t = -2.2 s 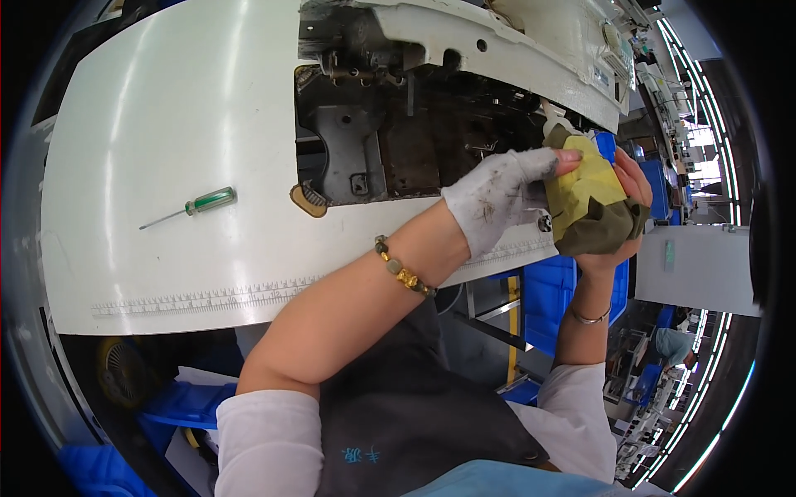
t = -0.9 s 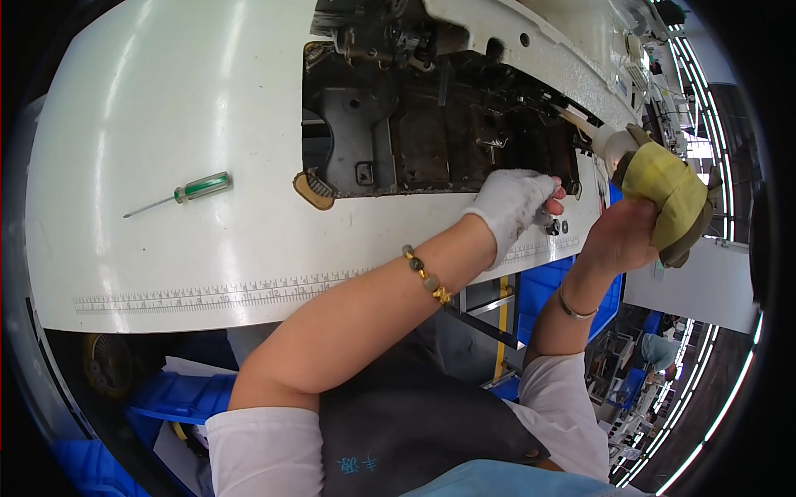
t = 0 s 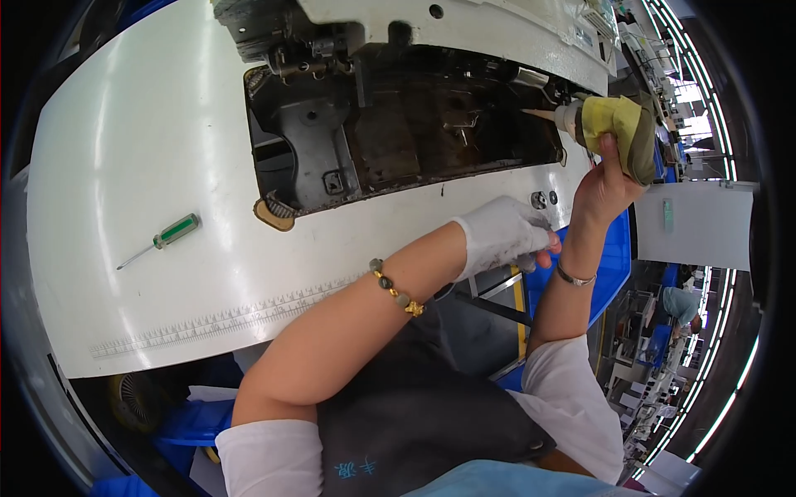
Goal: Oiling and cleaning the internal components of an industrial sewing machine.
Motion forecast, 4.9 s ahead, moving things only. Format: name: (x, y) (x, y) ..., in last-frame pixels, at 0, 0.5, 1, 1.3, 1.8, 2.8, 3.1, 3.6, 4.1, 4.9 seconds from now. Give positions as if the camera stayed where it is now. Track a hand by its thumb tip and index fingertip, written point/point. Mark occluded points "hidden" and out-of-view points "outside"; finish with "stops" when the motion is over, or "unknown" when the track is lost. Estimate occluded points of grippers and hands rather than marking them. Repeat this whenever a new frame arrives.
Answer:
oil bottle wrapped in yellow and olive cloth: (607, 127) (607, 135) (652, 146) (656, 141) (647, 130) (542, 88) (534, 85) (530, 86) (529, 87) (535, 81)
left hand: (557, 237)/(554, 248) (551, 237)/(548, 248) (548, 233)/(542, 244) (550, 234)/(541, 243) (544, 224)/(537, 233) (520, 116)/(501, 72) (511, 108)/(494, 76) (498, 106)/(485, 76) (498, 105)/(488, 67) (482, 96)/(473, 55)
right hand: (608, 133)/(631, 117) (605, 141)/(631, 126) (651, 153)/(677, 146) (658, 152)/(682, 147) (651, 143)/(672, 133) (551, 117)/(556, 77) (532, 117)/(541, 81) (526, 125)/(540, 83) (526, 126)/(544, 78) (534, 127)/(561, 70)

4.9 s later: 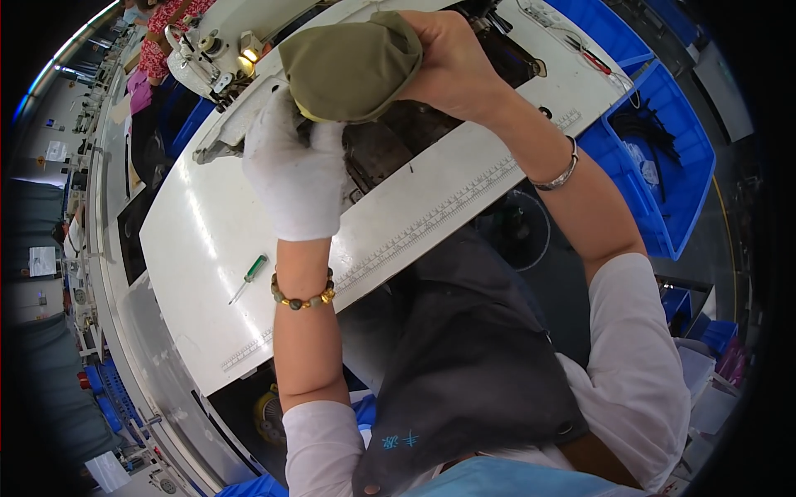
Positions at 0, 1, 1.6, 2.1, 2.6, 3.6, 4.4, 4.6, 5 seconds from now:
oil bottle wrapped in yellow and olive cloth: (352, 68) (383, 54) (393, 53) (394, 55) (392, 59) (387, 69) (389, 73) (386, 74) (381, 138)
left hand: (338, 107)/(311, 92) (364, 95)/(333, 73) (371, 97)/(344, 74) (370, 98)/(343, 77) (370, 102)/(342, 78) (368, 107)/(341, 88) (367, 109)/(344, 90) (367, 110)/(345, 89) (343, 142)/(334, 138)
right hand: (364, 103)/(347, 50) (390, 79)/(376, 35) (401, 78)/(386, 35) (402, 81)/(398, 45) (401, 85)/(399, 49) (397, 88)/(404, 63) (402, 89)/(394, 57) (396, 94)/(387, 59) (407, 123)/(395, 105)

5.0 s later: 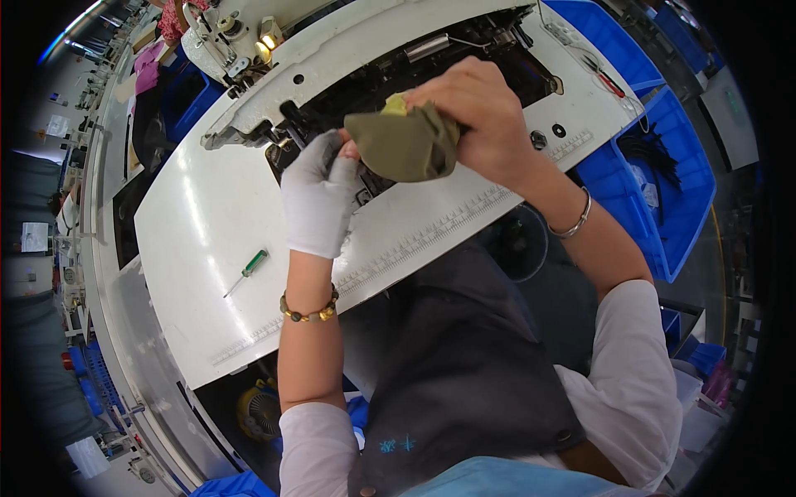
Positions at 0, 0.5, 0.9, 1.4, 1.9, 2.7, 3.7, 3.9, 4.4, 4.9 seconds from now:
oil bottle wrapped in yellow and olive cloth: (400, 139) (371, 195) (356, 178) (359, 189) (346, 188) (349, 187) (337, 170) (337, 161) stops
left hand: (360, 140)/(350, 135) (365, 182)/(358, 175) (359, 197)/(307, 157) (356, 178)/(317, 155) (351, 188)/(315, 186) (357, 179)/(312, 188) (335, 164)/(295, 181) (333, 148)/(292, 176) stops
right hand: (428, 127)/(420, 107) (404, 205)/(397, 202) (402, 215)/(409, 169) (370, 225)/(355, 204) (354, 213)/(346, 227) (357, 207)/(342, 219) (352, 186)/(340, 209) (352, 169)/(338, 193) (351, 163)/(333, 171) (349, 158)/(330, 168)

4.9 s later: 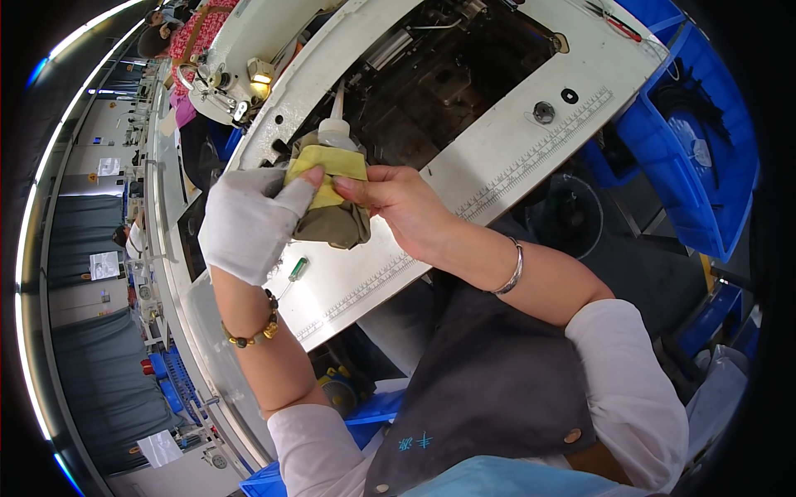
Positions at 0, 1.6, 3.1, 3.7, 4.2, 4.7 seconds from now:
oil bottle wrapped in yellow and olive cloth: (327, 179) (169, 82) hidden (193, 31) (168, 39) (171, 69)
white industrial sewing machine head: (308, 42) (308, 42) (337, 11) (378, 27) (369, 48) (390, 41)
left hand: (317, 172)/(293, 198) (150, 84)/(158, 88) (183, 31)/(191, 31) (171, 37)/(183, 33) (149, 50)/(153, 57) (174, 74)/(164, 84)

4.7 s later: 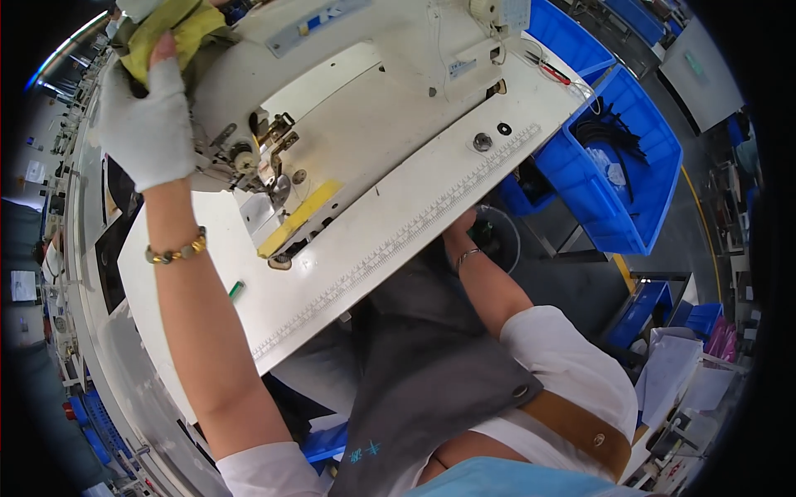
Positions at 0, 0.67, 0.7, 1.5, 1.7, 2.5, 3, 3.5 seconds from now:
oil bottle wrapped in yellow and olive cloth: (172, 31) (213, 78) (210, 80) (211, 340) (259, 313) (300, 268) stops
white industrial sewing machine head: (354, 68) (379, 66) stops
left hand: (177, 35)/(154, 47) (222, 79)/(177, 80) (225, 84)/(177, 82) (195, 358)/(190, 330) (239, 325)/(248, 303) (270, 268)/(298, 266) (272, 269)/(301, 271) (275, 268)/(304, 276)
right hand: (457, 187)/(453, 189) (468, 186)/(469, 185) (468, 185)/(469, 185) (467, 181)/(469, 180) (477, 182)/(480, 179) (324, 192)/(331, 179) (310, 187)/(321, 185) (317, 192)/(322, 192)

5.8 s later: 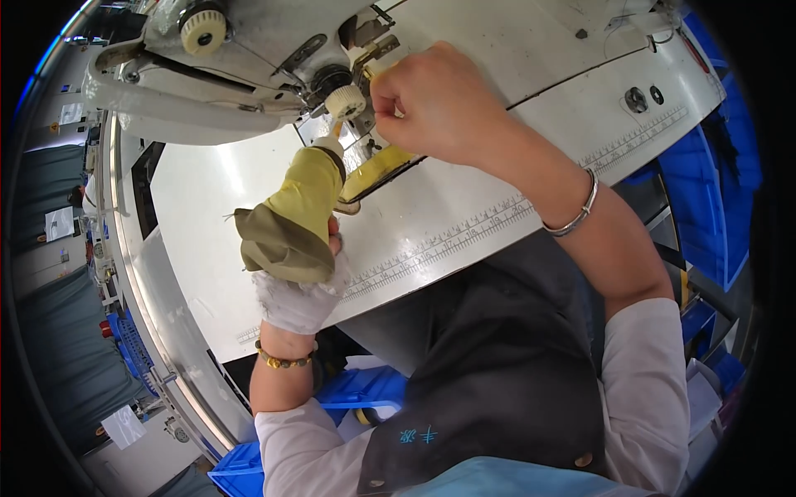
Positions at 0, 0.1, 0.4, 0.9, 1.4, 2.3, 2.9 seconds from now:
oil bottle wrapped in yellow and olive cloth: (298, 209) (299, 212) (298, 210) (298, 214) (295, 217) (371, 257) (342, 257)
left hand: (311, 242)/(312, 233) (302, 238)/(315, 232) (272, 218)/(315, 218) (291, 231)/(310, 229) (322, 238)/(309, 231) (343, 257)/(361, 249) (347, 279)/(320, 261)
right hand: (393, 117)/(400, 112) (391, 116)/(399, 111) (389, 118)/(397, 113) (391, 118)/(399, 113) (391, 118)/(399, 113) (395, 116)/(400, 115) (399, 156)/(411, 110)

